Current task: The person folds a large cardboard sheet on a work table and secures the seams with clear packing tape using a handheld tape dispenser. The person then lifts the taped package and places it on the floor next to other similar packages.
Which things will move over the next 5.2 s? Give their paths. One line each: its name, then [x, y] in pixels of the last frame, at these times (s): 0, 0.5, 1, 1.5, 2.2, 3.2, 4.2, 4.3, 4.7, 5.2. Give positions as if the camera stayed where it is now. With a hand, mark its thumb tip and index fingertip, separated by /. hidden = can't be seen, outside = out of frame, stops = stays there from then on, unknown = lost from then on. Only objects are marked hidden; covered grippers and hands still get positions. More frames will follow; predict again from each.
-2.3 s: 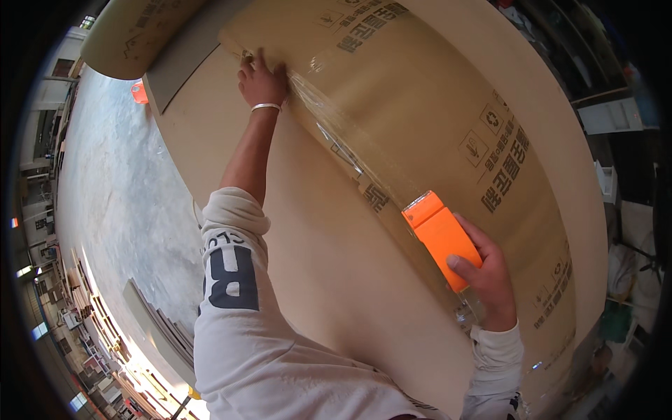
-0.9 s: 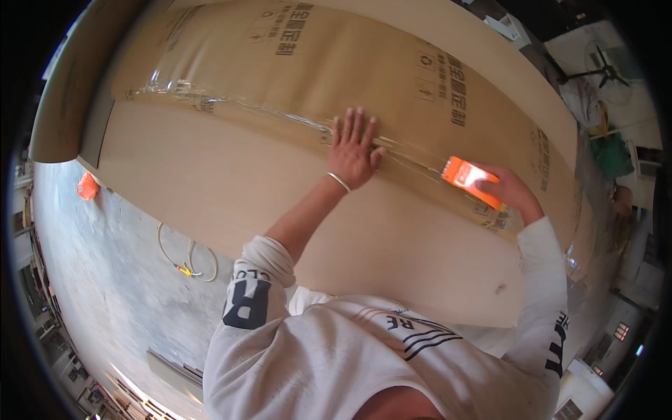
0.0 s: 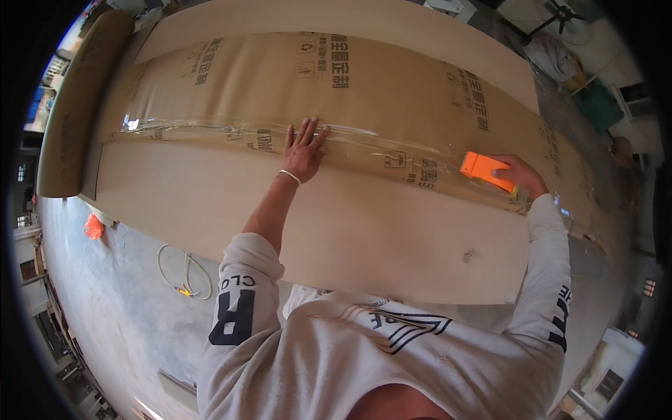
orange tape dispenser with clear tape roll: [488, 172] [482, 173] [488, 177] [518, 189] [562, 207] [555, 220] [553, 294] [555, 296] [582, 248] [566, 189]
left hand: [322, 148]/[326, 126] [399, 169]/[403, 144] [438, 182]/[448, 157] [424, 177]/[427, 151] [436, 180]/[439, 155] [525, 210]/[532, 193] [529, 197]/[530, 180] [536, 196]/[537, 182] [560, 223]/[563, 212] [560, 219]/[562, 207]
right hand: [488, 172]/[482, 156] [478, 169]/[477, 166] [478, 171]/[476, 166] [505, 186]/[495, 176] [562, 210]/[556, 195] [539, 194]/[538, 190] [551, 294]/[549, 286] [555, 294]/[553, 287] [586, 245]/[581, 243] [555, 171]/[549, 173]

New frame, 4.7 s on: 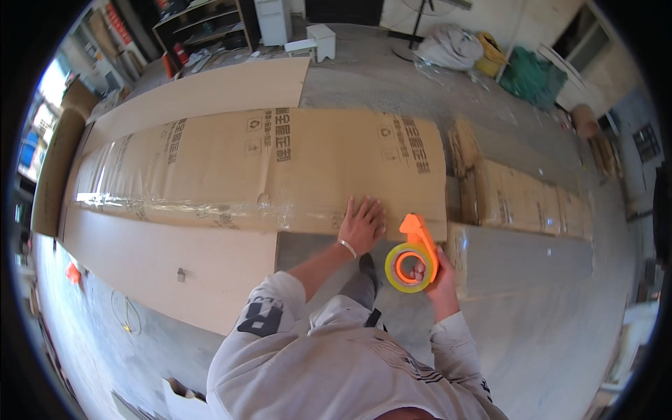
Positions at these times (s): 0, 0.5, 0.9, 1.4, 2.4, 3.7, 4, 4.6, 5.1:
orange tape dispenser with clear tape roll: [413, 257] [300, 173] [301, 164] stops
long cardboard-wrapped package: [231, 168] [231, 168] [231, 168] [239, 150] [242, 144] [288, 130] [287, 135] [289, 156] [260, 167]
left hand: [382, 229]/[384, 210] [370, 222]/[367, 202] [368, 220]/[349, 204] [385, 229]/[359, 241] [381, 231]/[374, 248] [409, 240]/[404, 249] [409, 238]/[404, 246] [411, 238]/[409, 244] [431, 242]/[407, 246]
right hand: [439, 249]/[424, 249] [299, 157]/[293, 164] [296, 132]/[293, 118] [288, 129]/[290, 118] [284, 138]/[282, 112] [407, 139]/[399, 145] [406, 143]/[398, 148] [410, 133]/[402, 140] [415, 116]/[406, 122]

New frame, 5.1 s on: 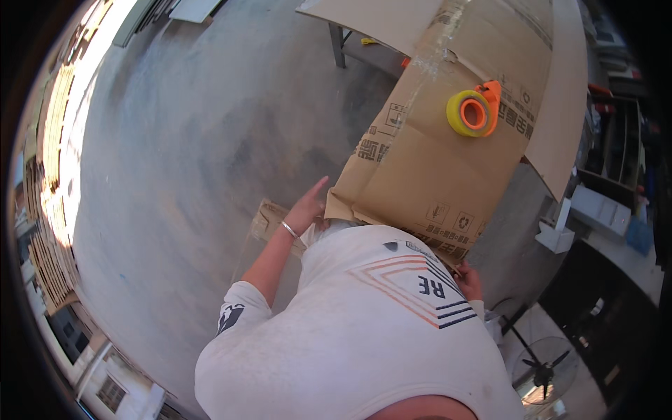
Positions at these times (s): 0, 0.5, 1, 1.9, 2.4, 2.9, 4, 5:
orange tape dispenser with clear tape roll: [475, 110] [475, 110] [475, 110] [475, 110] [426, 165] [418, 199] [400, 195] [467, 94]
long cardboard-wrapped package: [483, 73] [477, 69] [463, 79] [480, 61] [478, 67] stops
left hand: [324, 213]/[332, 186] [329, 172]/[336, 176] [322, 157]/[324, 176] [350, 152]/[345, 161] [312, 195]/[314, 188] [361, 222]/[372, 212] [399, 170]/[402, 167] [423, 174]/[410, 147]
right hand: [456, 270]/[454, 258] [471, 252]/[469, 250] [458, 255]/[457, 245] [489, 101]/[502, 102] [445, 167]/[437, 144] [437, 210]/[412, 166] [425, 198]/[401, 181] [442, 118]/[442, 110]

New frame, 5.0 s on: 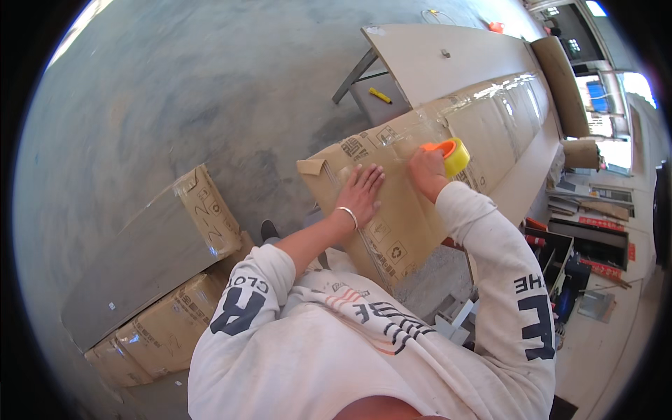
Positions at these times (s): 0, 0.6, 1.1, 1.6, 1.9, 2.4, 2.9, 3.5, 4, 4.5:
orange tape dispenser with clear tape roll: [447, 156] [430, 217] [416, 266] [402, 286] [404, 277] [467, 224] [468, 195] [466, 218] [441, 261] [400, 268]
left hand: [380, 202]/[381, 174] [399, 188]/[400, 162] [384, 255]/[390, 252] [297, 260]/[301, 263] [376, 234]/[380, 233] [348, 268]/[338, 254] [415, 241]/[411, 220] [430, 233]/[436, 210] [400, 254]/[408, 235] [372, 246]/[378, 255]
right hand: [416, 167]/[418, 163] [433, 209]/[433, 197] [422, 266]/[409, 244] [407, 287]/[391, 265] [409, 276]/[396, 259] [467, 222]/[454, 209] [441, 214]/[437, 206] [466, 217]/[470, 205] [453, 253]/[446, 244] [410, 274]/[399, 243]

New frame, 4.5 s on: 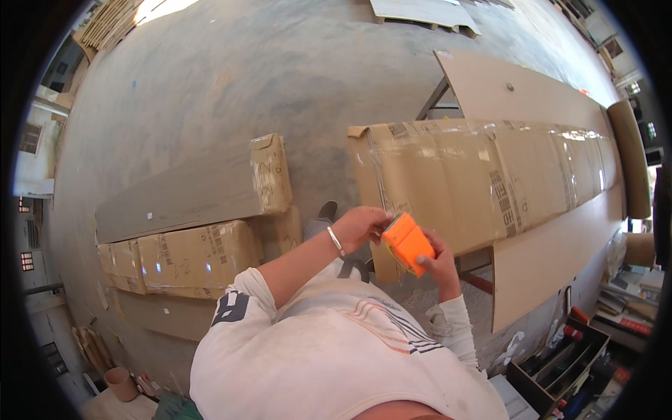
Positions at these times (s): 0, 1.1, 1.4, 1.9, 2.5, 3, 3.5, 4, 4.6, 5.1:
orange tape dispenser with clear tape roll: [407, 245] [359, 138] [372, 176] [385, 307] [397, 323] [396, 294] [380, 206] [358, 120] [384, 177] [408, 290]
left hand: [387, 213]/[390, 225] [392, 176]/[402, 183] [361, 156]/[365, 156] [380, 118]/[366, 123] [366, 229]/[357, 211] [381, 291]/[380, 295] [387, 259]/[390, 266] [351, 113]/[355, 114] [384, 182]/[380, 170] [381, 197]/[383, 174]
right hand: [417, 257]/[417, 228] [357, 134]/[372, 127] [367, 177]/[382, 163] [385, 317]/[401, 291] [396, 328]/[409, 311] [395, 295]/[397, 283] [411, 298]/[411, 288] [439, 322]/[443, 312] [388, 153]/[388, 155] [413, 289]/[414, 273]

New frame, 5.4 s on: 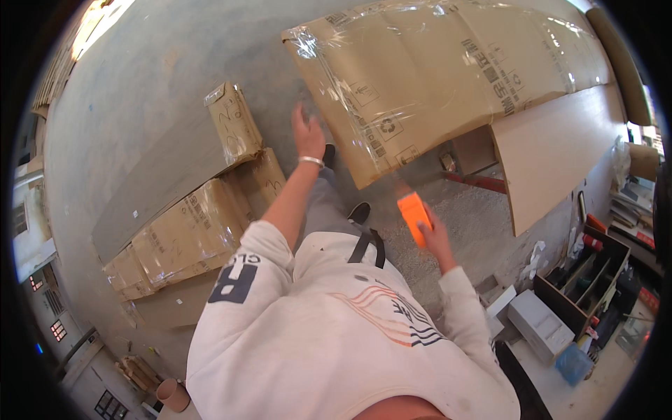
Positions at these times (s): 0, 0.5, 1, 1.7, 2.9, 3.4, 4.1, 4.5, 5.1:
orange tape dispenser with clear tape roll: [416, 219] [368, 136] [328, 78] [334, 55] [395, 177] [420, 242] [433, 265] [423, 221] [386, 194]
long cardboard-wrapped package: [478, 63] [478, 63] [478, 63] [478, 63] [478, 63] [466, 54] [494, 63] [494, 57] [509, 48]
left hand: [324, 124]/[316, 112] [389, 187]/[398, 196] [331, 86]/[333, 89] [336, 61]/[329, 44] [377, 179]/[394, 157] [386, 188]/[390, 166] [334, 142]/[350, 139] [313, 117]/[338, 111] [288, 31]/[292, 33]
right hand: [418, 222]/[423, 204] [405, 199]/[405, 192] [431, 198]/[432, 192] [343, 38]/[342, 43] [383, 174]/[385, 170] [421, 236]/[422, 230] [434, 256]/[433, 254] [428, 219]/[430, 214] [392, 176]/[395, 171]

